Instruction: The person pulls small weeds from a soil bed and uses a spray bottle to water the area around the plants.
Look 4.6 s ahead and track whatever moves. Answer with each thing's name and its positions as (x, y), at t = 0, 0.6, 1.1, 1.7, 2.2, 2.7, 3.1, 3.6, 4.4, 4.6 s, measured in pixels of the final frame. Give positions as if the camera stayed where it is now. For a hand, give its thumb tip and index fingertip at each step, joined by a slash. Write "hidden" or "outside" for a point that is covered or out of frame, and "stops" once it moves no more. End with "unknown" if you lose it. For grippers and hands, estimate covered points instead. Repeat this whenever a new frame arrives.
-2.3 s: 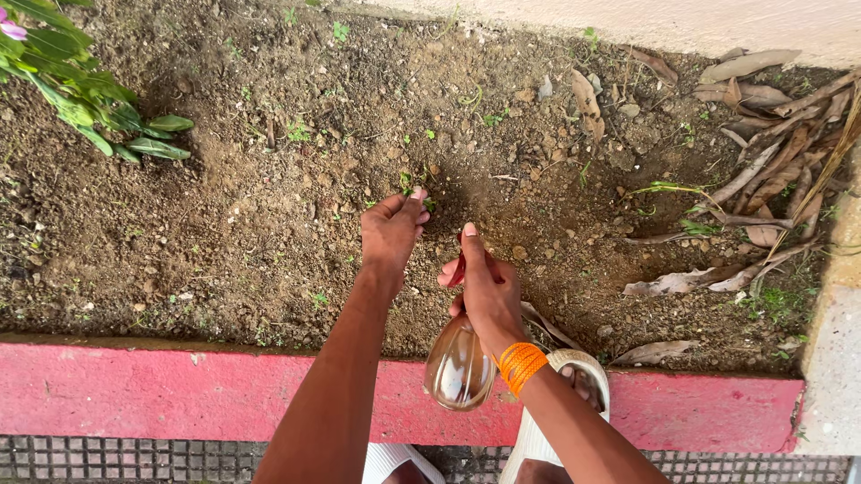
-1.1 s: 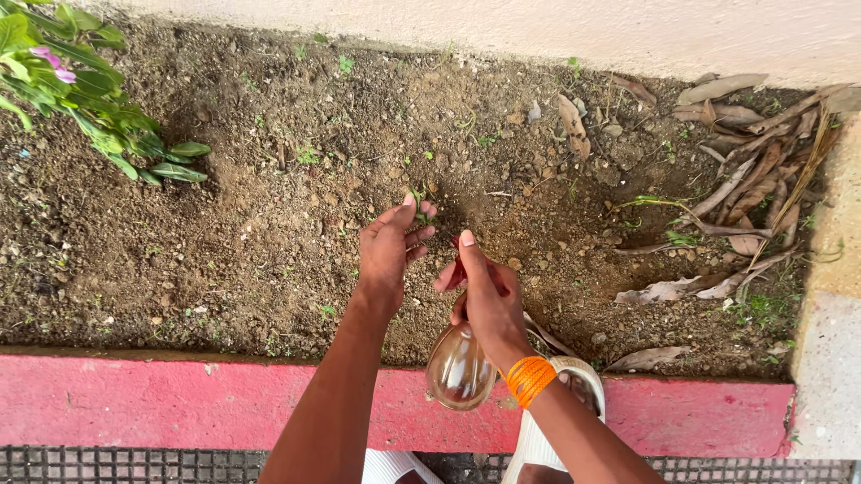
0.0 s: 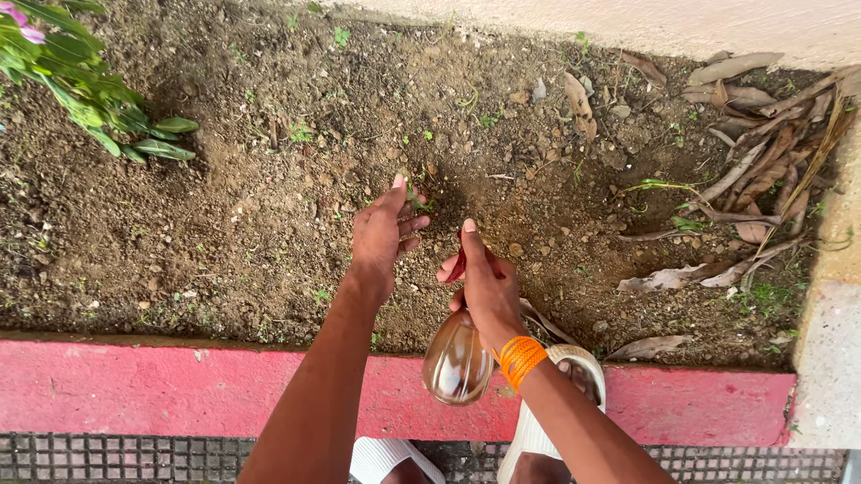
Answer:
clear spray bottle with red trigger head: (460, 336) (456, 334) (454, 334) (448, 335) (449, 341) (449, 355) (379, 389) (193, 264) (121, 234) (104, 241)
left hand: (400, 187)/(418, 196) (393, 192)/(420, 202) (392, 196)/(419, 202) (391, 199)/(416, 204) (389, 200)/(414, 204) (395, 262)/(389, 247) (275, 283)/(276, 260) (103, 249)/(134, 235) (88, 164)/(125, 172) (86, 157)/(119, 157)
right hand: (473, 229)/(453, 275) (470, 226)/(451, 272) (468, 222)/(450, 271) (466, 225)/(444, 275) (470, 232)/(448, 280) (468, 256)/(443, 291) (396, 260)/(375, 298) (180, 127)/(197, 144) (91, 103)/(124, 143) (62, 99)/(107, 137)

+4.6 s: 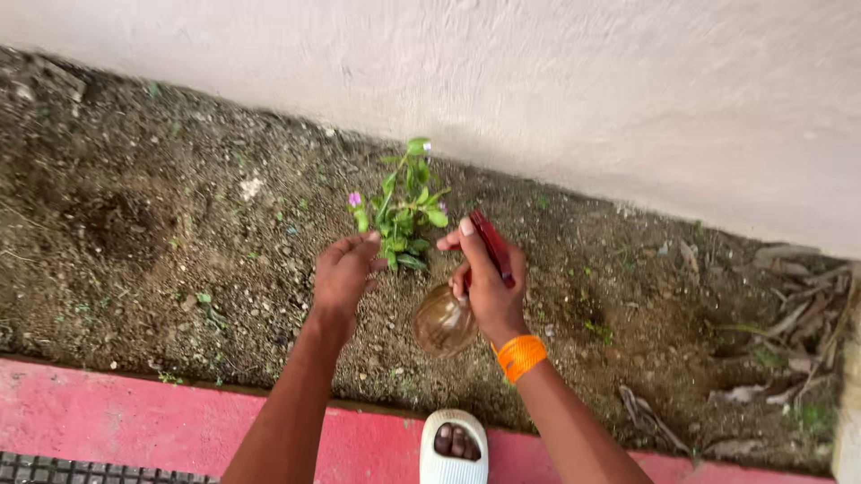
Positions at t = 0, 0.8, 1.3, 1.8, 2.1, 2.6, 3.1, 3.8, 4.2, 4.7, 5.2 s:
clear spray bottle with red trigger head: (452, 305) (444, 323) (434, 321) (442, 331) (454, 335) (462, 343) (464, 350) (458, 342) (457, 344) (440, 350) (435, 341)
left hand: (373, 240)/(377, 239) (374, 174)/(350, 159) (394, 190)/(395, 188) (431, 181)/(408, 192) (439, 175)/(444, 196) (408, 176)/(416, 170) (398, 186)/(409, 182) (394, 192)/(408, 186) (390, 189)/(408, 187) (408, 193)/(419, 177) (424, 205)/(423, 183)
right hand: (465, 227)/(449, 242) (451, 238)/(437, 249) (449, 244)/(436, 244) (473, 244)/(454, 248) (476, 253)/(453, 262) (455, 260)/(441, 267) (450, 262)/(439, 270) (445, 255)/(432, 255) (443, 262)/(432, 281) (429, 261)/(427, 290) (437, 256)/(429, 283)

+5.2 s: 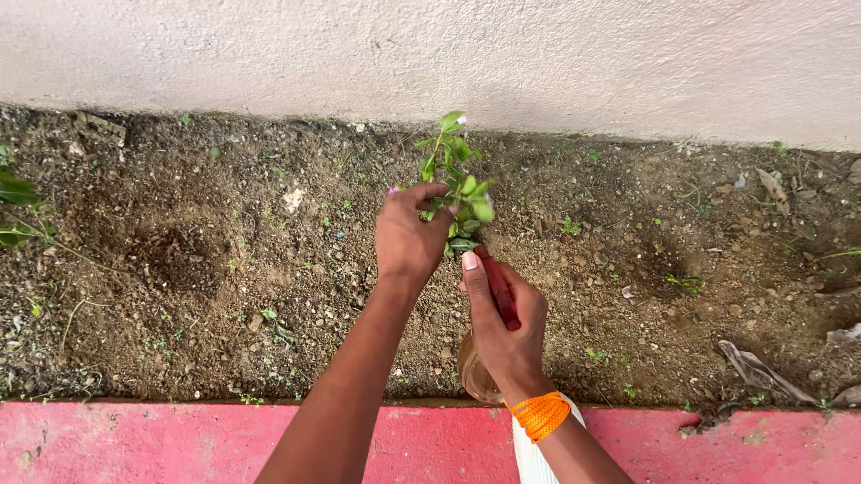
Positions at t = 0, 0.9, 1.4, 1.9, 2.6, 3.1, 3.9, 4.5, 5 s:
clear spray bottle with red trigger head: (480, 350) (465, 348) (461, 346) (459, 338) (469, 351) (467, 351) (471, 346) (481, 340) (488, 339)
left hand: (447, 211)/(443, 190) (402, 192)/(398, 164) (390, 172)/(424, 177) (379, 174)/(417, 181) (379, 167)/(420, 183) (378, 168)/(420, 183) (379, 173)/(417, 186) (441, 218)/(441, 214) (431, 217)/(436, 215)
right hand: (468, 262)/(465, 291) (461, 266)/(449, 281) (452, 263)/(441, 278) (459, 260)/(446, 272) (455, 267)/(445, 286) (444, 272)/(440, 291) (463, 266)/(455, 286) (467, 255)/(459, 282) (471, 261)/(467, 290)

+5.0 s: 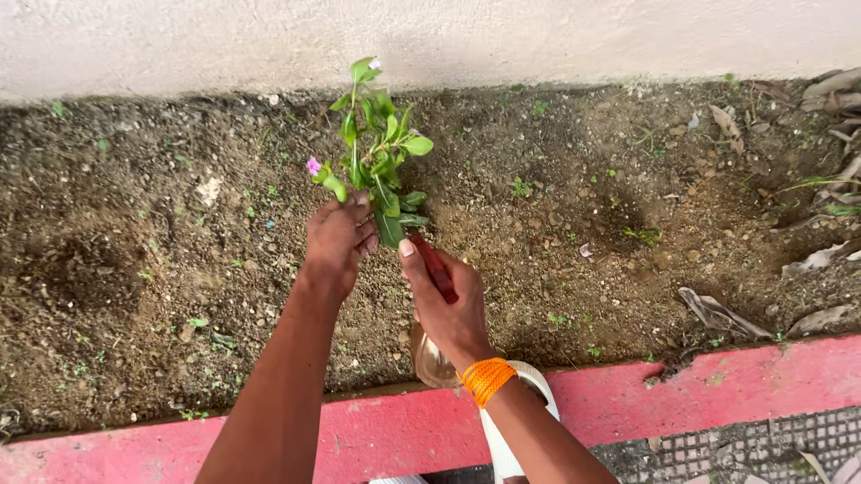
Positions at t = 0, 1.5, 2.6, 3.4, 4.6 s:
clear spray bottle with red trigger head: (435, 336) (448, 350) (447, 352) (444, 346) (467, 322)
left hand: (365, 201)/(372, 197) (372, 227)/(362, 205) (378, 222)/(379, 218) (381, 222)/(373, 210) (386, 252)/(389, 220)
right hand: (406, 251)/(408, 283) (408, 264)/(417, 296) (410, 263)/(417, 308) (426, 258)/(422, 294) (462, 247)/(452, 241)

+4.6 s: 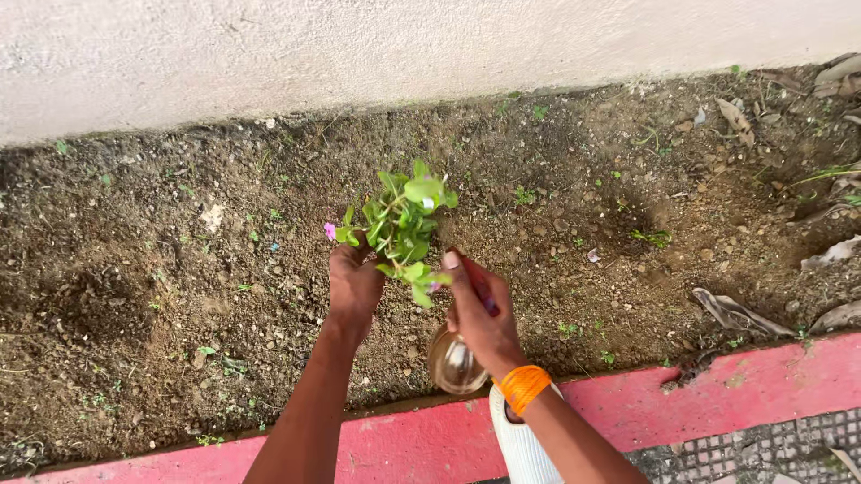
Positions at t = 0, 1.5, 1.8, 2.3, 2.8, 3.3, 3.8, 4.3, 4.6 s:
clear spray bottle with red trigger head: (460, 343) (463, 369) (455, 365) (442, 365) (441, 368) (430, 364) (428, 354) (423, 346) (440, 349)
left hand: (379, 272)/(382, 239) (371, 239)/(370, 228) (365, 243)/(358, 221) (370, 256)/(365, 230) (371, 255)/(370, 230) (376, 247)/(369, 232) (367, 251)/(346, 239) (404, 253)/(400, 248) (378, 259)/(369, 264)
right hand: (452, 267)/(444, 260) (435, 275)/(430, 303) (427, 276)/(421, 300) (422, 278)/(418, 311) (412, 278)/(415, 314) (402, 284)/(408, 317) (421, 264)/(412, 280) (435, 252)/(421, 286) (445, 255)/(430, 282)

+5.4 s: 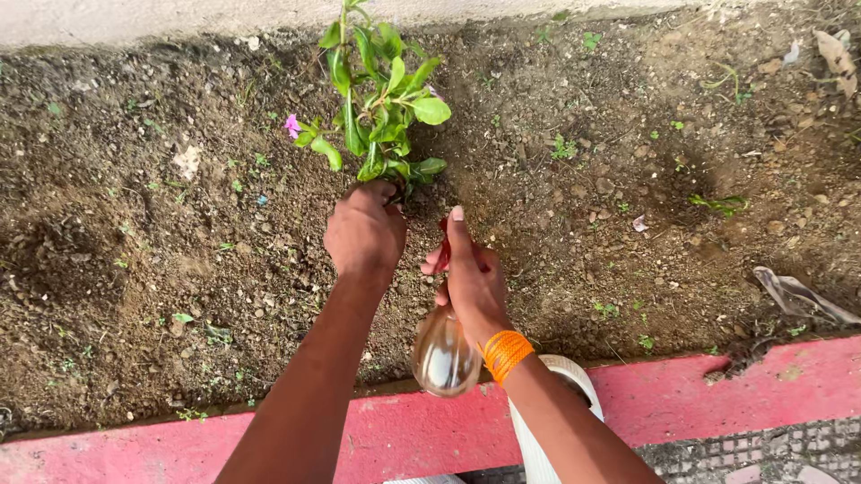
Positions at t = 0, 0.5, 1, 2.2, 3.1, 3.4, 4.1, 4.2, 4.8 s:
clear spray bottle with red trigger head: (448, 328) (440, 319) (439, 316) (447, 327) (452, 313) (451, 309) (461, 319) stops
left hand: (386, 208)/(389, 190) (387, 209)/(393, 194) (387, 213)/(394, 195) (387, 218)/(395, 198) (407, 208)/(405, 210) (445, 206)/(438, 166) (412, 229)/(409, 219) (401, 228)/(401, 218) (404, 226)/(395, 206)
right hand: (458, 216)/(436, 264) (447, 202)/(433, 253) (446, 209)/(430, 256) (448, 212)/(439, 260) (456, 206)/(439, 250) (467, 206)/(450, 246) (447, 209)/(439, 256) (449, 207)/(439, 258) (454, 205)/(440, 253)

